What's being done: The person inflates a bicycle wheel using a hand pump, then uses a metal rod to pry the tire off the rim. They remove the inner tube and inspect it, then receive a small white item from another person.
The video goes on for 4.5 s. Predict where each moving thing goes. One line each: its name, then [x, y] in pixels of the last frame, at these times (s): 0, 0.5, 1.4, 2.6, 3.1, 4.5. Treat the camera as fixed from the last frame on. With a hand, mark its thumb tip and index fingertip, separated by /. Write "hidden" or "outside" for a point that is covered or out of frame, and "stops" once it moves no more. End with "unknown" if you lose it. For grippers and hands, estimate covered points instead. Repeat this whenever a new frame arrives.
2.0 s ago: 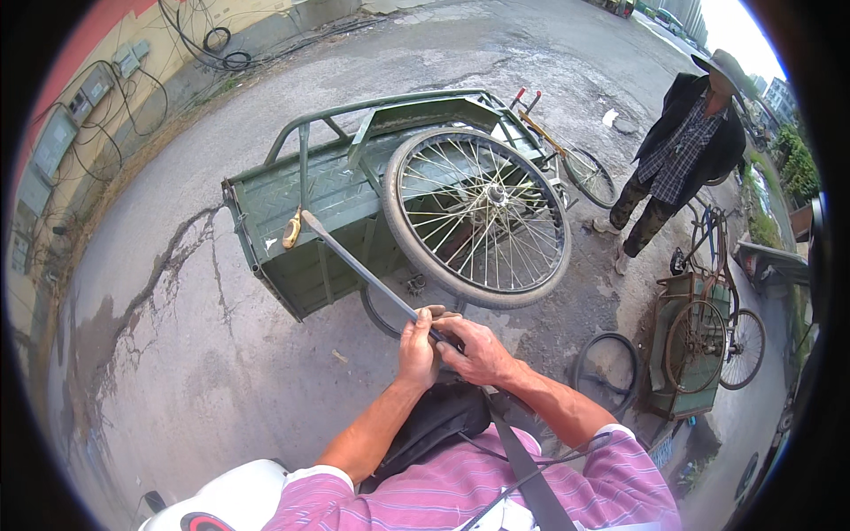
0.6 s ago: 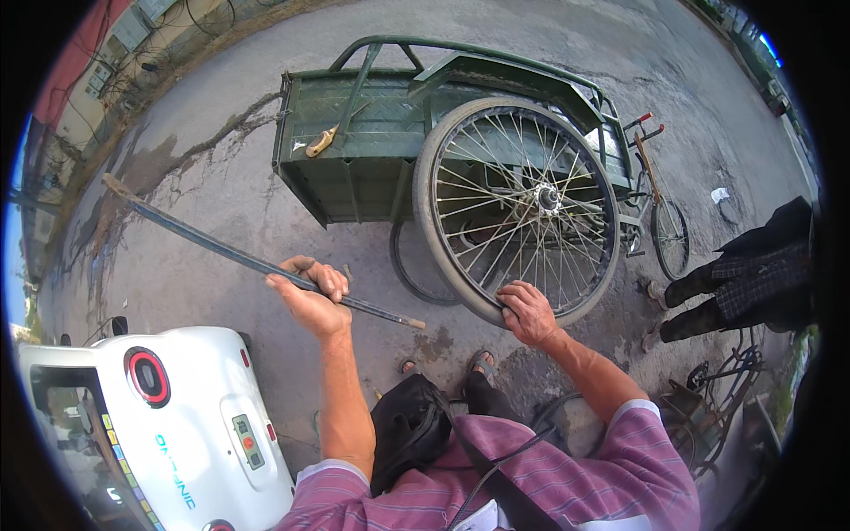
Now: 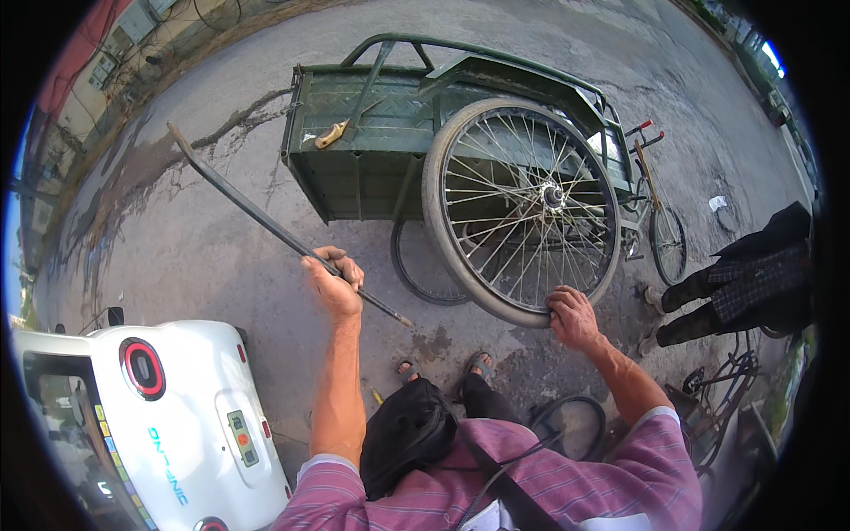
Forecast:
long metal pry rod: [283, 235] [267, 237] [284, 223] [316, 255] [285, 248] [403, 245]
left hand: [300, 259]/[340, 253] [302, 257]/[339, 258] [308, 246]/[343, 253] [313, 262]/[343, 274] [296, 253]/[331, 255] [359, 263]/[381, 282]
right hand: [555, 317]/[551, 304] [495, 307]/[500, 283] [540, 307]/[546, 286] [537, 307]/[541, 292] [539, 308]/[542, 292] [555, 318]/[557, 306]

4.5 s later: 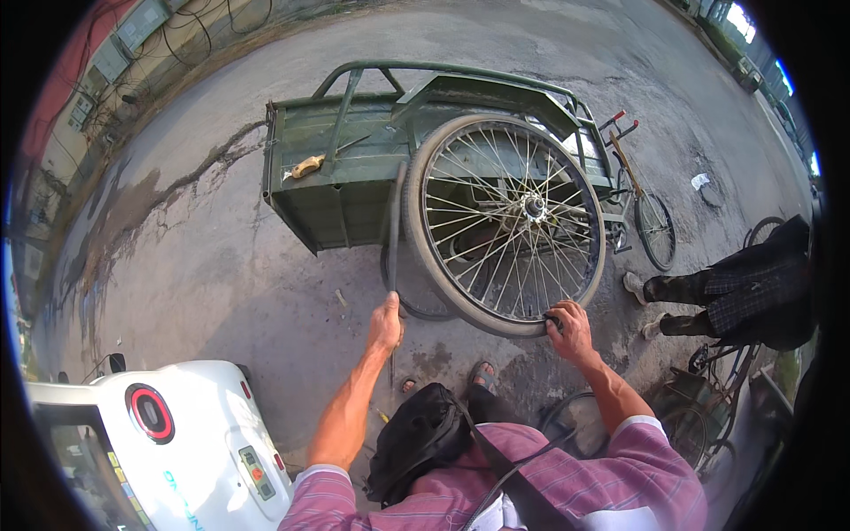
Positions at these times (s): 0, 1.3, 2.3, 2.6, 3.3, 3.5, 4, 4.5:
long metal pry rod: [393, 272] [345, 287] [315, 267] [289, 260] [376, 276] [338, 267] [382, 276] [343, 283]
left hand: [352, 294]/[375, 310] [345, 288]/[367, 305] [318, 281]/[346, 294] [300, 283]/[336, 285] [367, 297]/[385, 318] [352, 291]/[378, 308] [368, 290]/[384, 311] [335, 278]/[363, 296]
right hand: [550, 326]/[551, 314] [545, 322]/[545, 311] [524, 328]/[529, 310] [521, 336]/[526, 315] [539, 319]/[538, 305] [539, 326]/[538, 313] [535, 323]/[534, 311] [529, 324]/[529, 313]

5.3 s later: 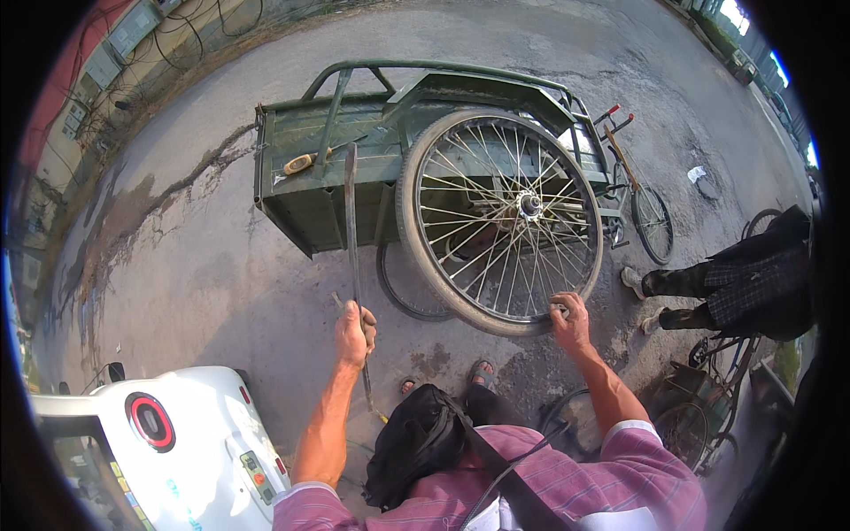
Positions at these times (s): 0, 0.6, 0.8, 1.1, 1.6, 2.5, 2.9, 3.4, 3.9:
long metal pry rod: [356, 283] [326, 274] [319, 277] [363, 277] [332, 421] [356, 470] [346, 461] [339, 466] [339, 395]
spoked wheel with gray tire: [502, 220] [499, 218] [504, 220] [501, 219] [505, 219] [486, 229] [482, 228] [477, 228] [484, 220]
left hand: [350, 299]/[372, 320] [339, 283]/[365, 302] [315, 277]/[346, 293] [352, 289]/[367, 310] [329, 420]/[333, 434] [360, 481]/[361, 489] [353, 469]/[352, 476] [345, 473]/[345, 477] [348, 460]/[351, 462]
right hand: [556, 309]/[556, 301] [557, 320]/[556, 312] [550, 316]/[549, 309] [538, 316]/[536, 308] [519, 314]/[519, 304] [446, 296]/[455, 262] [465, 314]/[474, 278] [466, 316]/[473, 281] [462, 324]/[468, 287]

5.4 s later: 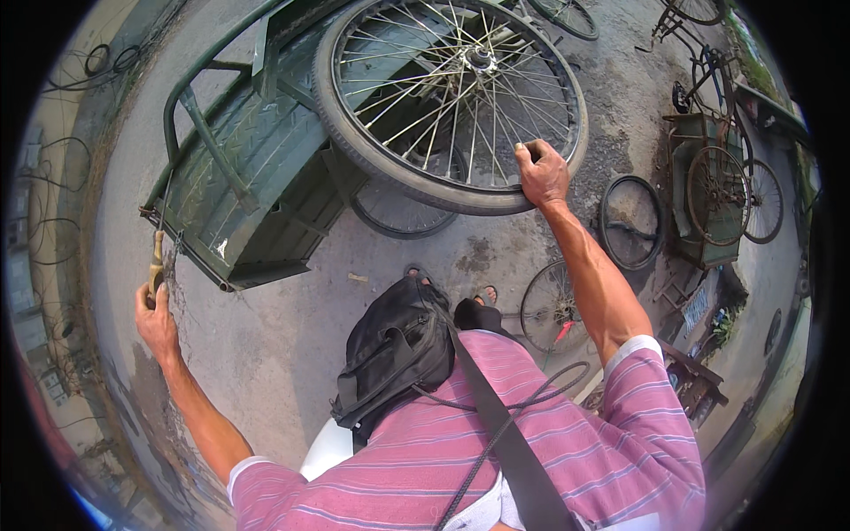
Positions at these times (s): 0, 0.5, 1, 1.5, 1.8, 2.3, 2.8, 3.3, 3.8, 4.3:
wooden-handled screwdriver: [157, 262] [515, 252] [584, 357] [566, 354] [567, 364] [549, 350] [526, 331] [513, 366] [522, 404] [528, 391]
spoked wheel with gray tire: [454, 96] [503, 98] [493, 92] [495, 98] [505, 102] [466, 106] [466, 106] [466, 106] hidden hidden
green cargo tricycle with red-lined bed: [299, 146] [299, 146] [299, 146] [299, 146] [299, 146] [299, 146] [299, 146] [426, 156] [587, 136] [587, 136]
left hand: [162, 285]/[157, 284] [493, 311]/[480, 292] [478, 165]/[457, 144] [512, 170]/[483, 158] [492, 204]/[478, 184] [298, 337]/[302, 335] [212, 336]/[202, 326] [450, 378]/[438, 366] [470, 389]/[476, 366] [417, 355]/[416, 336]
right hand: [519, 146]/[524, 151] [501, 269]/[479, 249] [581, 351]/[576, 354] [559, 358]/[555, 362] [559, 366]/[556, 370] [542, 356]/[540, 360] [516, 331]/[515, 335] [504, 361]/[505, 365] [516, 401]/[514, 404] [520, 392]/[518, 396]

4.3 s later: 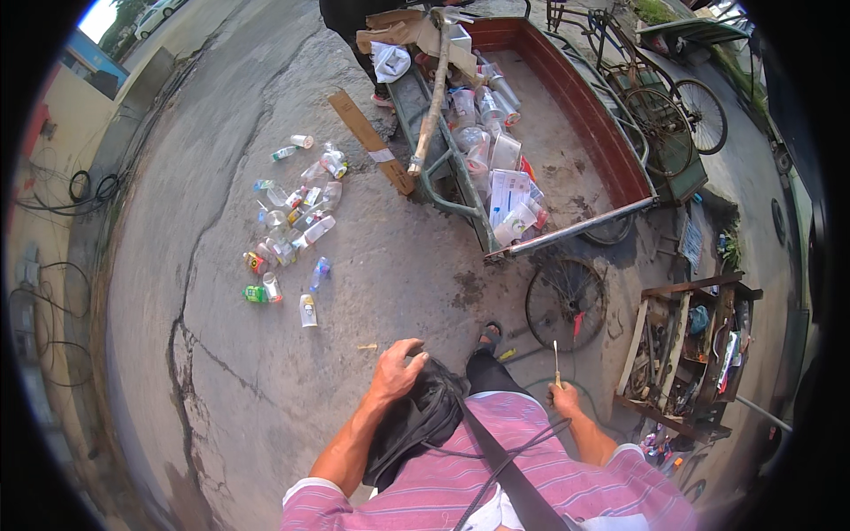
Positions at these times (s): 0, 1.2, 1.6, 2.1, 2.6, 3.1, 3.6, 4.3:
wooden-handled screwdriver: [558, 380] [506, 334] [485, 329] [464, 285] [452, 291] [438, 291] [438, 270] [444, 259]
green cargo tricycle with red-lined bed: [531, 139] [531, 139] [531, 139] [531, 139] [531, 139] [531, 139] [498, 151] [507, 143]
left hand: [424, 357]/[418, 343] [265, 340]/[268, 344] [265, 271]/[269, 274] [241, 270]/[243, 276] [258, 168]/[259, 174] [340, 113]/[339, 121] [393, 135]/[391, 147] [403, 141]/[405, 154]
right hand: [550, 384]/[551, 389] [502, 324]/[496, 330] [487, 315]/[480, 318] [473, 266]/[465, 270] [470, 276]/[459, 275] [464, 285]/[454, 282] [467, 273]/[460, 262] [474, 258]/[463, 251]

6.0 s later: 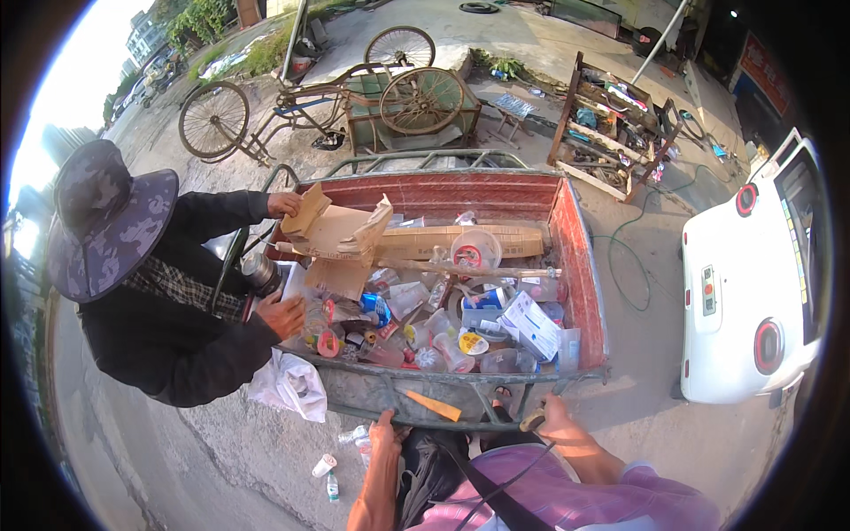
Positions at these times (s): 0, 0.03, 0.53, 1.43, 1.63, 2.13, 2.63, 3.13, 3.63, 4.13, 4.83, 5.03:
wooden-handled screwdriver: [533, 421] [530, 425] [532, 404] [550, 344] [548, 334] [546, 315] [554, 293] [558, 290] [555, 285] [555, 286] [560, 286] [567, 280]
left hand: [392, 407]/[396, 408] [389, 411]/[392, 412] [377, 392]/[381, 397] [375, 350]/[383, 362] [372, 346]/[380, 355] [394, 355]/[396, 359] [393, 372]/[391, 373] [397, 392]/[397, 396] [428, 376]/[417, 369] [466, 350]/[449, 335] stops
right hand: [542, 392]/[541, 396] [540, 397]/[539, 401] [541, 378]/[532, 378] [552, 319]/[553, 327] [552, 310]/[554, 318] [549, 295]/[552, 305] [553, 278]/[553, 282] [554, 277]/[554, 281] [554, 267]/[554, 273] [552, 269]/[561, 279] [558, 271]/[557, 276] [559, 269]/[559, 271]

